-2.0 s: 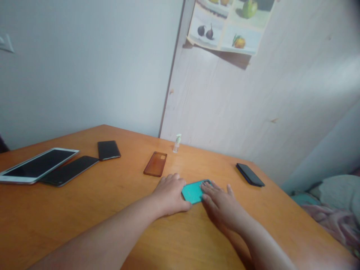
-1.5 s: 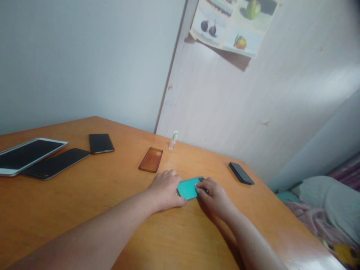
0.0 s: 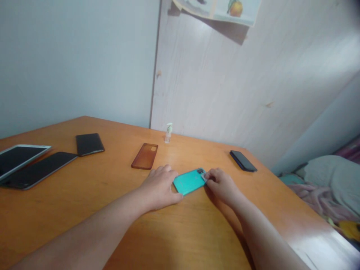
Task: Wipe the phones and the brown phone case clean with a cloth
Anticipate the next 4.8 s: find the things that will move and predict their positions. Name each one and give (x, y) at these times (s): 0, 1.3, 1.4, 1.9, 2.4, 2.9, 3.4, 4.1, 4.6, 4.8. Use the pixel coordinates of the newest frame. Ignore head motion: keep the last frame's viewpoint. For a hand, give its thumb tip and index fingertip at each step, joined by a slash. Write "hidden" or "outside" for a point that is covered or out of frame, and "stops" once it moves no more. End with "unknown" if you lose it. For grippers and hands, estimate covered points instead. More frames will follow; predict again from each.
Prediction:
small grey cloth: (204, 177) (209, 185) (209, 186) (209, 185) (208, 186) (207, 185) (207, 185) (205, 175) (201, 173) (203, 172)
left hand: (181, 196)/(178, 183) (176, 191)/(180, 175) (176, 190)/(181, 174) (174, 189)/(180, 173) (177, 188)/(179, 172) (176, 177)/(177, 171) (181, 183)/(178, 170) (177, 186)/(179, 171) stops
right hand: (208, 182)/(205, 182) (210, 179)/(208, 175) (210, 179)/(209, 175) (209, 179)/(210, 175) (209, 179)/(209, 175) (208, 178)/(209, 175) (209, 179)/(209, 175) (206, 174)/(207, 173) (204, 175)/(203, 173) (205, 174)/(202, 172)

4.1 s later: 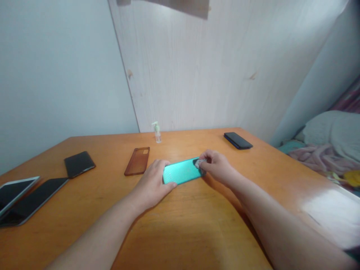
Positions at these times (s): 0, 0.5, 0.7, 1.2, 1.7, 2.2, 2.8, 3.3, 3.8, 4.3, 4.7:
small grey cloth: (199, 165) (195, 164) (197, 163) (187, 171) (182, 173) (178, 175) hidden hidden (178, 186) hidden hidden
left hand: (173, 183)/(173, 168) (174, 182)/(173, 169) (174, 183)/(173, 169) (176, 183)/(172, 170) (177, 188)/(169, 177) (176, 190)/(171, 173) (177, 191)/(172, 180) stops
right hand: (201, 164)/(201, 162) (198, 165)/(197, 164) (199, 164)/(196, 163) (191, 169)/(185, 168) (189, 176)/(188, 165) (182, 185)/(181, 170) (186, 180)/(187, 165) (184, 201)/(185, 173) (184, 214)/(183, 179) (188, 199)/(189, 179) (186, 198)/(184, 180)

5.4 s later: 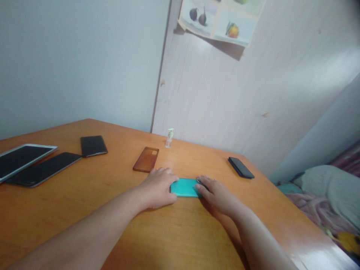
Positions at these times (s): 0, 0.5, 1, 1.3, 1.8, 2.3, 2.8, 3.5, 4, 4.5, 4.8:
turquoise smartphone: (188, 187) (174, 191) (175, 189) (179, 188) (183, 186) (184, 185) (187, 183) (184, 184) (189, 183) (188, 183) (184, 184)
small grey cloth: hidden (180, 204) (185, 188) (190, 184) (192, 183) (190, 184) hidden hidden hidden hidden hidden
left hand: (174, 194)/(177, 186) (174, 184)/(177, 180) (181, 196)/(178, 179) (177, 198)/(181, 183) (172, 198)/(174, 183) (174, 197)/(175, 183) (175, 196)/(176, 184) (176, 196)/(176, 182) (175, 194)/(177, 178) stops
right hand: (197, 187)/(196, 183) (188, 216)/(180, 216) (186, 200)/(181, 186) (189, 194)/(185, 183) (191, 193)/(190, 181) (188, 197)/(190, 182) (182, 208)/(182, 188) (188, 189)/(189, 180) (180, 191)/(177, 181) (182, 185)/(181, 179) (189, 181)/(188, 175)

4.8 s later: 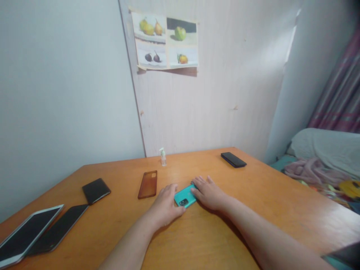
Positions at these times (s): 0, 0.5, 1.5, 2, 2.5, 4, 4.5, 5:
left hand: (182, 209)/(179, 190) (182, 209)/(180, 191) (183, 208)/(181, 201) (184, 207)/(181, 202) (182, 208)/(182, 205) (185, 208)/(176, 182) (185, 207)/(179, 186) (186, 209)/(180, 202)
right hand: (191, 191)/(190, 185) (191, 196)/(188, 188) (196, 214)/(191, 198) (198, 210)/(196, 207) (198, 198)/(199, 193) (190, 197)/(188, 187) (185, 209)/(180, 196) (194, 212)/(190, 196)

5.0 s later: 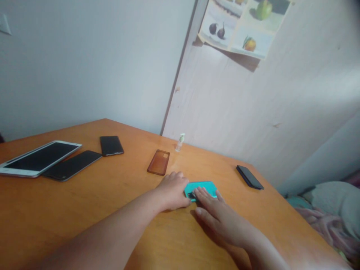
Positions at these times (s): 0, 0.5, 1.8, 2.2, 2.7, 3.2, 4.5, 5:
small grey cloth: hidden hidden hidden (197, 187) (215, 185) (216, 189) (208, 189) (205, 188)
left hand: (191, 201)/(186, 192) (191, 201)/(186, 192) (190, 199)/(190, 174) (190, 200)/(188, 189) (192, 202)/(190, 188) (191, 199)/(189, 190) (192, 200)/(190, 190) (193, 195)/(190, 186)
right hand: (200, 208)/(197, 191) (205, 209)/(202, 192) (200, 189)/(198, 180) (202, 195)/(197, 186) (217, 186)/(217, 188) (216, 191)/(215, 192) (209, 190)/(207, 191) (208, 188)/(204, 189)

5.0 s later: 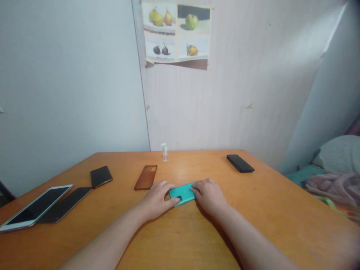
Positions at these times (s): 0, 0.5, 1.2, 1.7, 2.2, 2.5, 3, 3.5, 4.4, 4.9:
turquoise smartphone: (185, 194) (185, 194) (184, 194) (182, 200) (176, 210) (175, 210) (177, 209) (177, 208) (183, 203) (180, 202)
small grey cloth: (192, 189) (192, 189) (191, 187) (188, 191) (185, 195) hidden hidden hidden hidden (180, 197)
left hand: (179, 200)/(177, 192) (174, 194)/(174, 191) (170, 191)/(171, 192) (179, 210)/(168, 203) (170, 223)/(162, 207) (169, 224)/(162, 204) (171, 225)/(161, 199) (170, 224)/(159, 197) (169, 221)/(169, 209) (169, 220)/(168, 207)
right hand: (194, 189)/(193, 191) (194, 193)/(192, 187) (192, 190)/(191, 185) (188, 192)/(187, 191) (189, 197)/(184, 198) (184, 199)/(183, 202) (184, 200)/(181, 194) (177, 204)/(173, 196) (181, 215)/(173, 205) (185, 203)/(179, 196)

